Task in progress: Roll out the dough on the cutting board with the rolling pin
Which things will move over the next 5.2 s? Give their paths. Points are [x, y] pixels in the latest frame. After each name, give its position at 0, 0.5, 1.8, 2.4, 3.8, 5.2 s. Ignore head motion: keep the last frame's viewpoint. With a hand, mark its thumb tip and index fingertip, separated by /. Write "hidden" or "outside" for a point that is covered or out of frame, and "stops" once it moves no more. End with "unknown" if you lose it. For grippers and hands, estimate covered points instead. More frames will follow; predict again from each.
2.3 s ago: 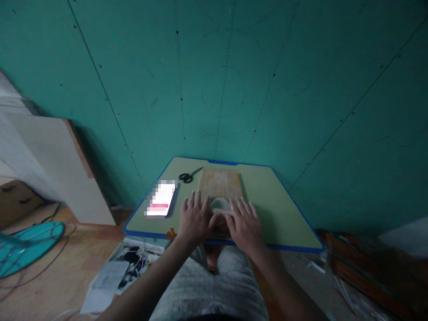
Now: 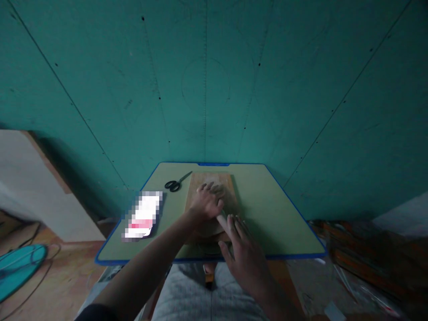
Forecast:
wooden rolling pin: [223, 223] [233, 219] [235, 207] [214, 222] [222, 217] [218, 216]
flat piece of pale dough: [211, 228] [218, 225] [211, 210] [209, 216] [208, 223] [206, 222]
left hand: [223, 200]/[225, 195] [238, 193]/[237, 191] [225, 230]/[218, 210] [200, 205]/[205, 192] [214, 197]/[214, 188] [211, 194]/[210, 191]
right hand: [223, 239]/[224, 215] [236, 229]/[234, 213] [240, 228]/[234, 215] [223, 238]/[210, 217] [229, 223]/[229, 212] [226, 217]/[232, 203]

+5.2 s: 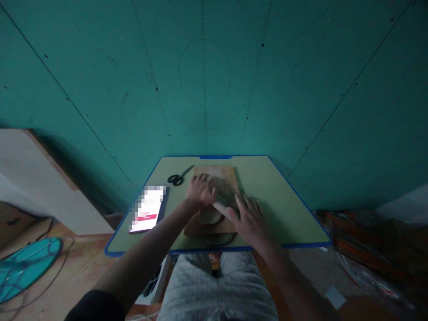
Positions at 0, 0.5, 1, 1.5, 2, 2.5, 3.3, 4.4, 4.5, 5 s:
wooden rolling pin: [221, 209] [231, 203] [226, 204] [215, 207] [218, 198] [219, 193] [213, 206] [181, 179] [183, 179] [200, 192]
flat piece of pale dough: [210, 215] [213, 213] [214, 212] [213, 210] [215, 213] [215, 212] [212, 211] [209, 210] [210, 210] [223, 207]
left hand: [214, 187]/[213, 184] [221, 175]/[218, 176] [213, 189]/[216, 184] [207, 212]/[204, 197] [209, 185]/[204, 179] [210, 180]/[206, 176] [200, 199]/[204, 189] [170, 197]/[170, 206] [171, 197]/[171, 208] [183, 201]/[181, 211]
right hand: [229, 209]/[235, 196] [243, 188]/[246, 187] [234, 193]/[237, 192] [230, 198]/[232, 199] [234, 183]/[233, 182] [234, 176]/[234, 177] [219, 212]/[221, 199] [203, 221]/[197, 211] [204, 218]/[201, 208] [231, 207]/[226, 198]

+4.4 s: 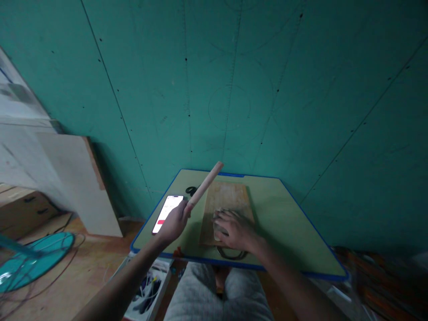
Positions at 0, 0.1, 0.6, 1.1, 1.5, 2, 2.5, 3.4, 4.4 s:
wooden rolling pin: [201, 190] [202, 190] [216, 205] [226, 222] [227, 217] [226, 211] [226, 211] [223, 225] [221, 223]
flat piece of pale dough: [221, 224] [222, 225] [235, 222] [235, 227] [235, 226] [235, 224] [234, 224] [231, 218] [227, 226]
left hand: [190, 205]/[189, 214] [191, 205]/[189, 215] [201, 210]/[197, 220] [218, 217]/[215, 218] [223, 208]/[219, 207] [220, 193]/[214, 193] [220, 196]/[216, 192] [223, 227]/[220, 220] [216, 210]/[210, 212]
right hand: [216, 233]/[210, 222] [217, 230]/[214, 220] [244, 223]/[239, 214] [245, 209]/[242, 211] [239, 205]/[238, 202] [238, 191]/[236, 194] [238, 194]/[237, 196] [233, 228]/[234, 217] [240, 211]/[239, 213]

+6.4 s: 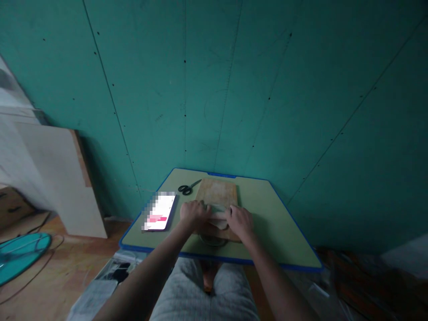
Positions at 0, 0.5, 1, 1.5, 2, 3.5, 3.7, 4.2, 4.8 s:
wooden rolling pin: [213, 215] [211, 213] [215, 205] [215, 207] [215, 206] [216, 212] [216, 213] [216, 212] [213, 216]
right hand: [229, 209]/[229, 213] [230, 207]/[229, 207] [232, 191]/[228, 191] [229, 193]/[227, 192] [214, 199]/[218, 201] [215, 203]/[220, 202] [217, 205]/[220, 203] [216, 205]/[219, 204] [225, 211]/[224, 213]

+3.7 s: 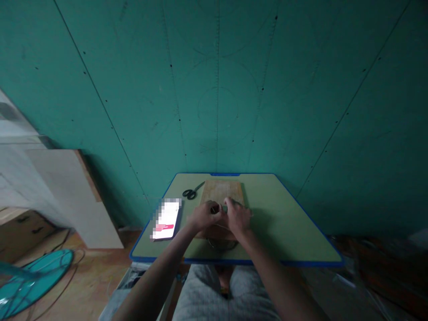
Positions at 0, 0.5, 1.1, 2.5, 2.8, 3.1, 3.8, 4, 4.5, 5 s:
left hand: [221, 212]/[220, 213] [218, 213]/[220, 214] [208, 208]/[208, 210] [211, 192]/[206, 196] [210, 197]/[205, 201] [210, 201]/[205, 200] [211, 205]/[205, 203] [212, 201]/[205, 198] [211, 190]/[207, 191] [211, 190]/[206, 191]
right hand: [222, 206]/[225, 204] [222, 207]/[225, 206] [231, 212]/[231, 214] [230, 193]/[232, 196] [232, 197]/[234, 201] [234, 203]/[235, 204] [235, 206]/[237, 204] [233, 201]/[236, 199] [233, 192]/[234, 191] [233, 193]/[236, 191]

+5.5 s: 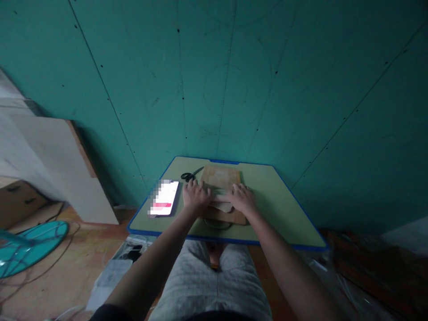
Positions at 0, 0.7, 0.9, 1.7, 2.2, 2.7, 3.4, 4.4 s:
wooden rolling pin: [219, 198] [217, 209] [218, 204] [220, 193] [220, 191] [220, 193] [220, 200] [219, 194]
left hand: [208, 188]/[205, 186] [206, 206]/[205, 195] [209, 201]/[206, 191] [212, 178]/[205, 174] [210, 174]/[208, 173] [211, 179]/[208, 174] [213, 192]/[209, 183] [205, 183]/[206, 184]
right hand: [230, 190]/[232, 189] [228, 209]/[233, 197] [230, 200]/[232, 194] [232, 180]/[238, 174] [230, 176]/[233, 173] [230, 179]/[235, 176] [233, 194]/[235, 187] [231, 185]/[231, 184]

